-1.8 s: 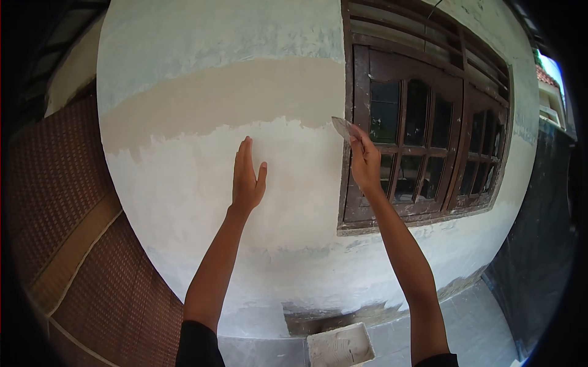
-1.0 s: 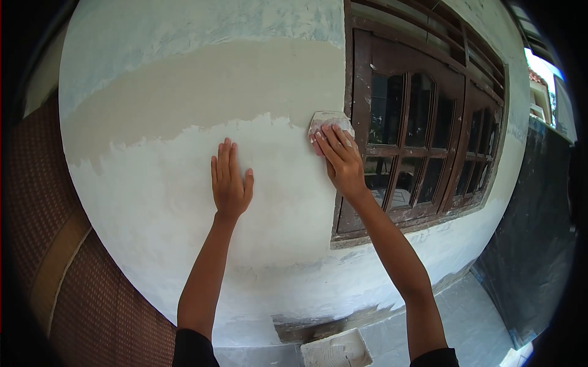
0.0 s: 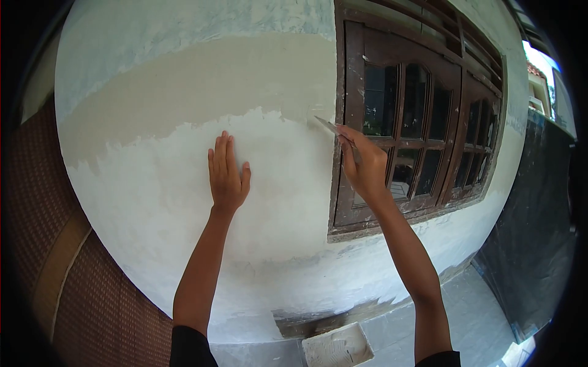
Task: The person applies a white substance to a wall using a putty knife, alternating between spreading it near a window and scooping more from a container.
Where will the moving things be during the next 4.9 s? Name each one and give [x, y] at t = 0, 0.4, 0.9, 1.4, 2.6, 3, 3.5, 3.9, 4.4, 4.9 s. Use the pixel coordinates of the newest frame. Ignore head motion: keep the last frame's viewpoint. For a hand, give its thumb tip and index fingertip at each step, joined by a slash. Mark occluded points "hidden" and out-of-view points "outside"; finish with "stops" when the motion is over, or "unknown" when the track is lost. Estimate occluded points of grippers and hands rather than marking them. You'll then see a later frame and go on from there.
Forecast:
red plastic putty knife: [331, 128] [331, 117] [350, 113] [355, 116] [346, 114] [346, 113] [352, 114] [356, 113] [360, 114] [353, 115]
right hand: [342, 140]/[342, 128] [338, 113]/[341, 110] [356, 111]/[359, 108] [360, 113]/[363, 111] [354, 110]/[355, 107] [354, 109]/[355, 106] [359, 110]/[360, 107] [361, 110]/[362, 107] [365, 110]/[365, 108] [361, 113]/[361, 112]

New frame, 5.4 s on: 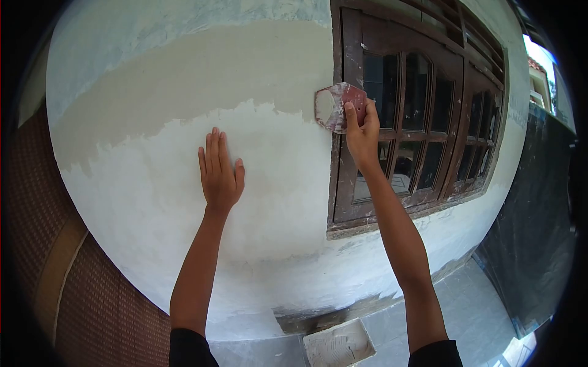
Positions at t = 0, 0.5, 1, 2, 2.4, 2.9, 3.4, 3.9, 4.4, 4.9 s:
red plastic putty knife: [340, 107] [327, 104] [341, 105] [364, 108] [356, 106] [331, 103] [330, 106] [351, 109] [365, 113] [362, 118]
right hand: [352, 103]/[353, 101] [336, 101]/[341, 96] [349, 102]/[353, 98] [367, 104]/[368, 102] [360, 102]/[363, 97] [348, 100]/[351, 95] [344, 103]/[349, 97] [357, 107]/[360, 103] [367, 106]/[370, 105] [367, 114]/[370, 111]

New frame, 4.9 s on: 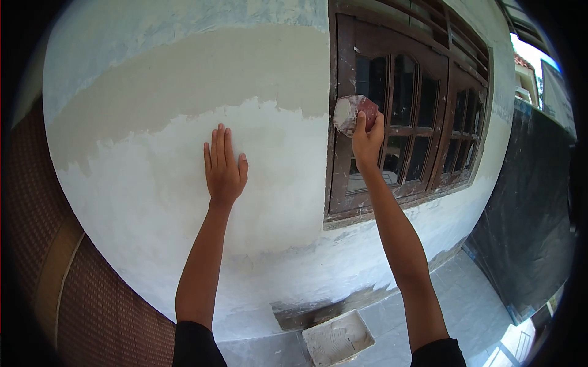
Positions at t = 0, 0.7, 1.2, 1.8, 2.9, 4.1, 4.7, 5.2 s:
red plastic putty knife: [356, 115] [373, 174] [381, 240] [364, 318] [348, 335] [349, 346] stops
left hand: [238, 154]/[226, 130] [265, 196]/[252, 172] [307, 272]/[295, 254] [320, 337]/[310, 327] [320, 356]/[309, 349] unknown
right hand: [360, 111]/[362, 109] [382, 171]/[380, 166] [387, 238]/[384, 233] [368, 314]/[366, 311] [351, 335]/[348, 332] [351, 344]/[346, 344] stops

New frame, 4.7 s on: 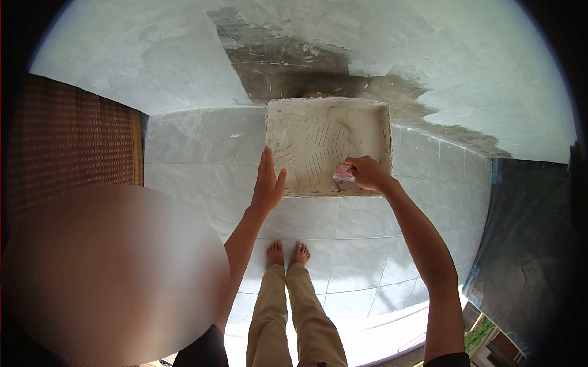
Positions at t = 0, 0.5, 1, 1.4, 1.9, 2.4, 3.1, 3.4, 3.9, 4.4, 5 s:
red plastic putty knife: [345, 172] [349, 176] [351, 166] [346, 175] [357, 177] [369, 163] [372, 160] [369, 170] [369, 163] [419, 116] hidden
right hand: [351, 172]/[343, 165] [351, 171]/[342, 165] [352, 164]/[339, 155] [352, 172]/[338, 166] [358, 170]/[344, 162] [370, 157]/[358, 153] [379, 157]/[380, 147] [375, 169]/[376, 161] [376, 164]/[375, 152] [435, 127]/[427, 112] unknown

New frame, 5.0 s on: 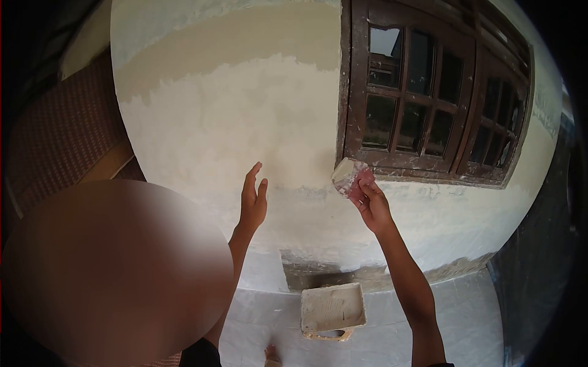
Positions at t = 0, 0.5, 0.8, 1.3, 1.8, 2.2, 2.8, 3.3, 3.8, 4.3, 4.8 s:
red plastic putty knife: [352, 178] [306, 75] [282, 67] [290, 65] [290, 69] [295, 77] [305, 69] [299, 63] [306, 59] [316, 63] [340, 66]
left hand: [264, 180]/[260, 164] [229, 100]/[222, 80] [233, 97]/[226, 78] [236, 101]/[229, 82] stops
right hand: [362, 183]/[358, 175] [309, 78]/[309, 70] [291, 82]/[281, 65] [293, 81]/[283, 67] [292, 83]/[284, 72] [294, 89]/[287, 79] [306, 69]/[311, 66] [300, 58]/[307, 58] [308, 56]/[316, 56] [322, 59]/[327, 61] [340, 62]/[345, 64]

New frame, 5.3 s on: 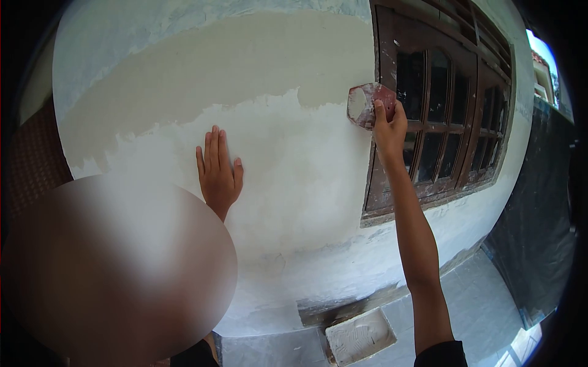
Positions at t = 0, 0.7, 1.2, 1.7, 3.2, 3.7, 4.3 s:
red plastic putty knife: [371, 105] [346, 93] [339, 94] [342, 96] [400, 290] [382, 330] [370, 342]
right hand: [378, 99]/[378, 100] [354, 87]/[355, 87] [347, 89]/[350, 89] [352, 91]/[354, 92] [407, 286]/[403, 284] [385, 328]/[384, 326] [374, 340]/[370, 340]

